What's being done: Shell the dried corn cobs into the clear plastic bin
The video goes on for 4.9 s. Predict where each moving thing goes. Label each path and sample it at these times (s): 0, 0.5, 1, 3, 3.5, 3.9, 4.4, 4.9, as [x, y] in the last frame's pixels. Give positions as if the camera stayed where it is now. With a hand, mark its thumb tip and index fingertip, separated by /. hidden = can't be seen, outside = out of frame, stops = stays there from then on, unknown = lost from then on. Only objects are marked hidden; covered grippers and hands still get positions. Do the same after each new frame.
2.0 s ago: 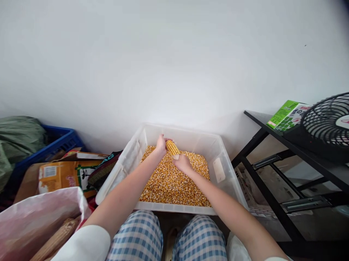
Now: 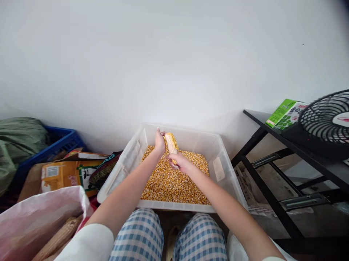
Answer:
left hand: [159, 129]/[166, 134] [159, 133]/[167, 136] [159, 130]/[169, 135] [162, 135]/[171, 138] [160, 135]/[170, 137] [163, 133]/[171, 136] [163, 133]/[171, 137] [163, 130]/[170, 136]
right hand: [167, 157]/[171, 159] [171, 159]/[170, 160] [170, 154]/[172, 153] [174, 158]/[174, 149] [175, 157]/[177, 151] [173, 159]/[173, 149] [175, 157]/[177, 148] [171, 157]/[170, 149]

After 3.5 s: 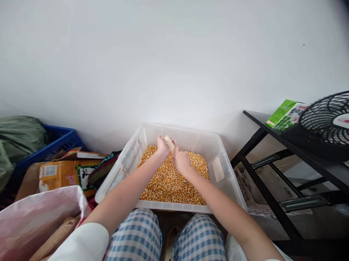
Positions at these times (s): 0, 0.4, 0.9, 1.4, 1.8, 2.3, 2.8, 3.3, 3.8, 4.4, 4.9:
partly shelled corn cob: [171, 146] [171, 147] [173, 145] [172, 145] [170, 148] [175, 144] [179, 147] [178, 146] [171, 149] [176, 147] [182, 144]
left hand: [160, 135]/[170, 136] [162, 133]/[170, 136] [162, 133]/[171, 137] [162, 130]/[170, 136] [162, 130]/[168, 136] [166, 127]/[177, 133] [179, 132]/[180, 135] [174, 129]/[177, 131] [162, 129]/[166, 136] [163, 126]/[170, 136] [171, 127]/[172, 140]
right hand: [174, 157]/[176, 151] [173, 159]/[173, 149] [175, 157]/[177, 148] [170, 157]/[170, 149] [171, 160]/[170, 153] [171, 157]/[172, 150] [175, 158]/[181, 163] [174, 157]/[175, 156] [170, 162]/[169, 156] [177, 159]/[176, 156] [186, 156]/[183, 157]

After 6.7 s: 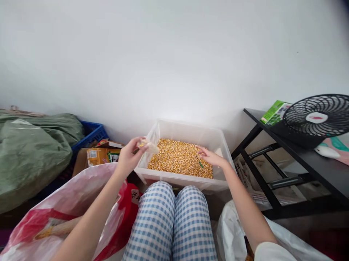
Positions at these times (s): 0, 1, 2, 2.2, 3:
partly shelled corn cob: [149, 146] [189, 136] hidden hidden hidden
short yellow corn cob: hidden hidden hidden [234, 189] [187, 145]
left hand: [149, 147]/[148, 139] [194, 130]/[192, 125] unknown
right hand: [201, 156]/[196, 147] [268, 255]/[269, 247] unknown

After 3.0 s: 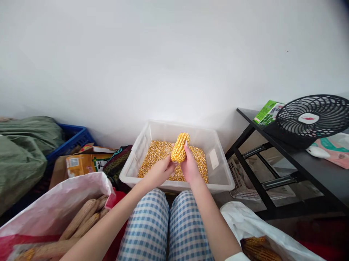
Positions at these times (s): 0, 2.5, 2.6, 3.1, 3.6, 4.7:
short yellow corn cob: [180, 148] [156, 145] stops
yellow corn cob: hidden hidden hidden hidden [271, 228] [186, 155]

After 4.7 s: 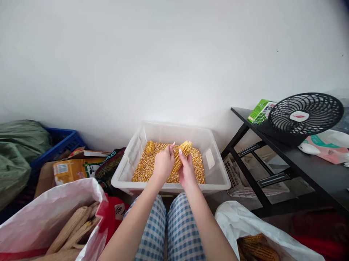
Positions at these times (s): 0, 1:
yellow corn cob: [181, 157] [172, 164]
left hand: [173, 148]/[174, 150] [165, 143]/[164, 153]
right hand: [181, 154]/[180, 149] [167, 172]/[180, 152]

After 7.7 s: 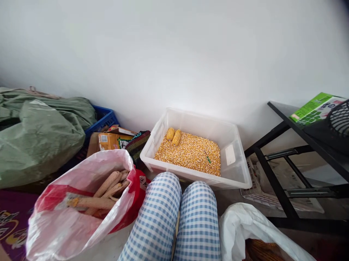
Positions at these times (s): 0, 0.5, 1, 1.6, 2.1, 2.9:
long yellow corn cob: hidden hidden [262, 181] [194, 144] [195, 144] [193, 150]

